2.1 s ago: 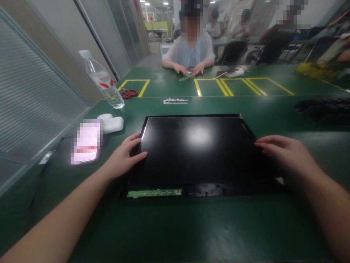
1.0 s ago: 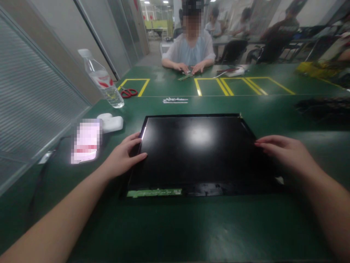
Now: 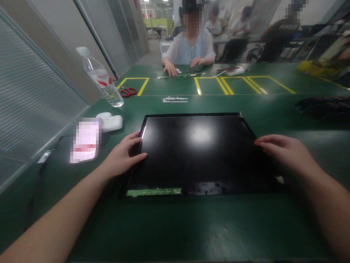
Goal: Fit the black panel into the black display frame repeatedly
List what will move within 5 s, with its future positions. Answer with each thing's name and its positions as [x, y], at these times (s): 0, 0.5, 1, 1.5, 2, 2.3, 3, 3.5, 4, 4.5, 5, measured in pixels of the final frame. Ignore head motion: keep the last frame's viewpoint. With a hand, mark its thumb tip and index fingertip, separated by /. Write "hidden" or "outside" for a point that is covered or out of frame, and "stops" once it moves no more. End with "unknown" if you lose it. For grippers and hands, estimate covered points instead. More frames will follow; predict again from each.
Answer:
left hand: [148, 154]/[146, 142] [147, 154]/[145, 141] [147, 154]/[146, 139] [147, 154]/[146, 138] [147, 154]/[145, 138] [146, 152]/[145, 139] [144, 150]/[144, 139] [141, 147]/[143, 140] stops
right hand: [258, 145]/[257, 144] [258, 144]/[256, 143] [257, 154]/[254, 145] [258, 174]/[246, 142] [258, 176]/[247, 143] [258, 174]/[247, 141] [253, 158]/[246, 140] [256, 150]/[246, 141] [253, 152]/[242, 142] [253, 152]/[243, 142] [255, 151]/[245, 143]

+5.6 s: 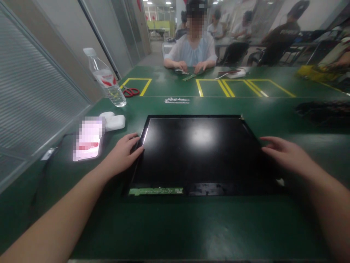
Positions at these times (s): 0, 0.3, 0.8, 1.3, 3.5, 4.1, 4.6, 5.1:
glossy black panel: [198, 148] [198, 148] [196, 146] [195, 146] [268, 108] [289, 122] [295, 126] [294, 126]
left hand: [144, 147]/[143, 141] [142, 146]/[146, 140] [139, 142]/[140, 132] [145, 143]/[136, 129] [148, 146]/[152, 138] [151, 151]/[153, 140] stops
right hand: [262, 146]/[259, 142] [259, 148]/[256, 143] [259, 149]/[257, 143] [259, 149]/[257, 144] [311, 131]/[301, 120] [295, 138]/[307, 133] [304, 139]/[313, 131] [308, 141]/[309, 134]

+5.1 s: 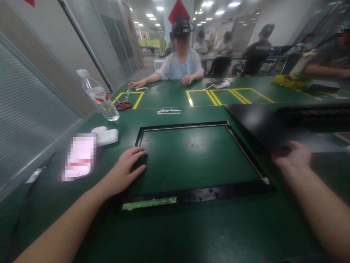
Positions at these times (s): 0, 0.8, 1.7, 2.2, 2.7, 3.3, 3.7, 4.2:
glossy black panel: [273, 129] [270, 128] [226, 142] [196, 151] [181, 147] [186, 152] stops
left hand: [145, 165]/[146, 154] [145, 166]/[147, 155] [127, 146]/[134, 140] [136, 155]/[140, 147] [129, 152]/[130, 142] [139, 161]/[136, 149] stops

